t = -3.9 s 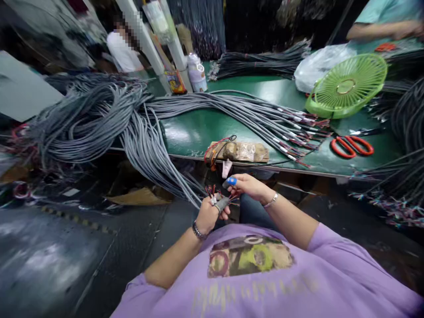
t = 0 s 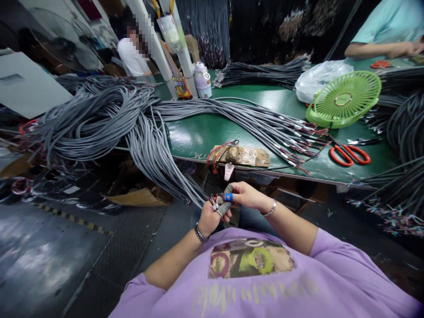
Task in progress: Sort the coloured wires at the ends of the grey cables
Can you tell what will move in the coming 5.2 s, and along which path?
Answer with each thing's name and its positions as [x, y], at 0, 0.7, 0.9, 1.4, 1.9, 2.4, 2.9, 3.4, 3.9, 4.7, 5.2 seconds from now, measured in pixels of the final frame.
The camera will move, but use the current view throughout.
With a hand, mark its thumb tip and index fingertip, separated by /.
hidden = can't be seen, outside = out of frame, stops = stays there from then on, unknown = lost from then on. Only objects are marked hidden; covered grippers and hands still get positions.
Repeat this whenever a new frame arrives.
left hand: [231, 202]/[229, 211] [227, 188]/[226, 193] [227, 187]/[227, 192] [229, 187]/[228, 191] [228, 190]/[227, 195] [227, 192]/[227, 199] [225, 187]/[223, 192] [227, 184]/[224, 190] [226, 186]/[224, 192] [223, 183]/[220, 187] [224, 183]/[222, 189]
right hand: [223, 200]/[227, 199] [228, 166]/[225, 177] [229, 165]/[225, 174] [234, 161]/[224, 171] [234, 168]/[229, 179] [228, 188]/[231, 189] [236, 161]/[226, 173] [230, 163]/[227, 172] [235, 162]/[226, 171] [230, 164]/[227, 173] [233, 159]/[226, 168]

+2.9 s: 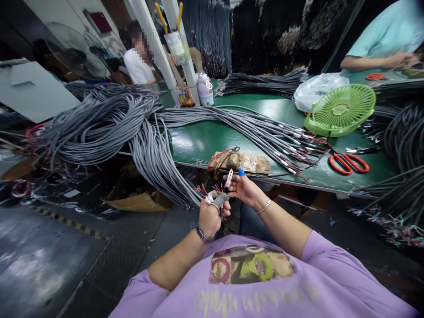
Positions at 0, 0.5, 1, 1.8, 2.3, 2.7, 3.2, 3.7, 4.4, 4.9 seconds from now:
right hand: [237, 168]/[227, 179] [231, 170]/[228, 178] [236, 168]/[227, 177] [231, 171]/[228, 179] [234, 165]/[227, 175] [238, 170]/[227, 181] [228, 187]/[227, 193] [230, 184]/[235, 189] [233, 169]/[224, 179] [236, 171]/[227, 181]

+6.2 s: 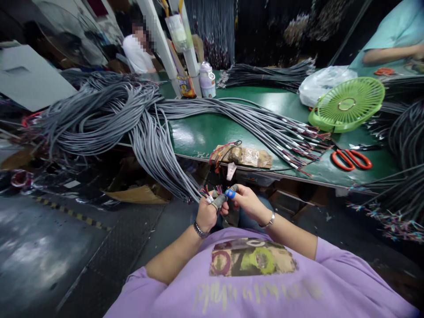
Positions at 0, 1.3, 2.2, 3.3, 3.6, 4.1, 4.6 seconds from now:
left hand: [226, 196]/[224, 201] [223, 192]/[222, 197] [227, 185]/[226, 190] [227, 189]/[226, 193] [229, 193]/[227, 197] [225, 190]/[224, 194] [223, 187]/[223, 191]
right hand: [226, 194]/[231, 196] [224, 189]/[226, 192] [233, 163]/[226, 173] [240, 167]/[230, 178] [228, 192]/[229, 192] [228, 187]/[231, 189] [237, 173]/[234, 183]

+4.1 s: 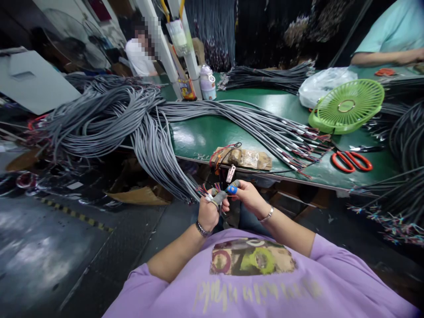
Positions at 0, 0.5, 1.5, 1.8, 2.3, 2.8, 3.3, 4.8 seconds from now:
right hand: [228, 189]/[231, 191] [237, 175]/[234, 185] [239, 164]/[231, 176] [232, 166]/[226, 175] [234, 165]/[226, 173] [233, 181]/[230, 191] [227, 191]/[232, 194] [227, 193]/[229, 193]

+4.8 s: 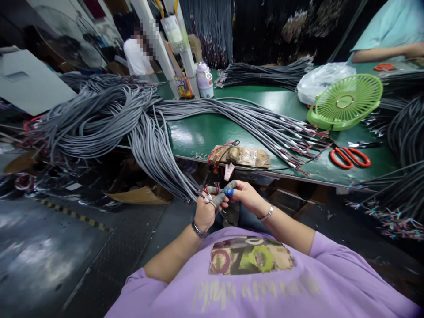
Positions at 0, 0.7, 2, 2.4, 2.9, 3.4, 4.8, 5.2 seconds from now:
left hand: [225, 194]/[223, 197] [218, 185]/[217, 190] [225, 184]/[224, 189] [224, 188]/[223, 192] [222, 187]/[221, 193] [222, 183]/[221, 189] [225, 184]/[224, 191] [224, 190]/[223, 195]
right hand: [225, 192]/[227, 191] [229, 177]/[229, 183] unknown

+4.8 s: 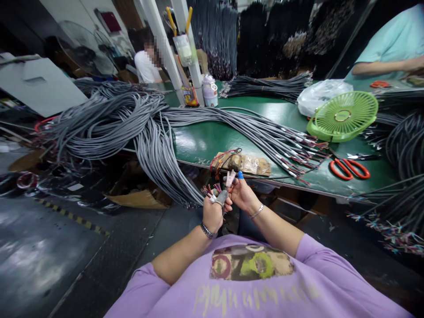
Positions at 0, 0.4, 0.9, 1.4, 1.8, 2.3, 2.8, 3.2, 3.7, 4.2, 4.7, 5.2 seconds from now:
left hand: [227, 190]/[226, 197] [226, 196]/[225, 201] [224, 199]/[221, 196] [228, 193]/[224, 189] [228, 195]/[226, 192] [228, 208]/[231, 208] [231, 215]/[231, 219] [234, 220]/[229, 222] [226, 210]/[223, 214] [226, 209]/[224, 211] [226, 204]/[223, 207] [230, 205]/[226, 208]
right hand: [239, 171]/[227, 183] [228, 194]/[229, 196] [235, 178]/[230, 186] [234, 170]/[227, 180] [237, 171]/[228, 181] [233, 201]/[230, 198] [231, 210]/[234, 209] [228, 214]/[229, 213] [232, 204]/[231, 203] [224, 207]/[228, 207] [227, 201]/[228, 202] [226, 201]/[228, 202]

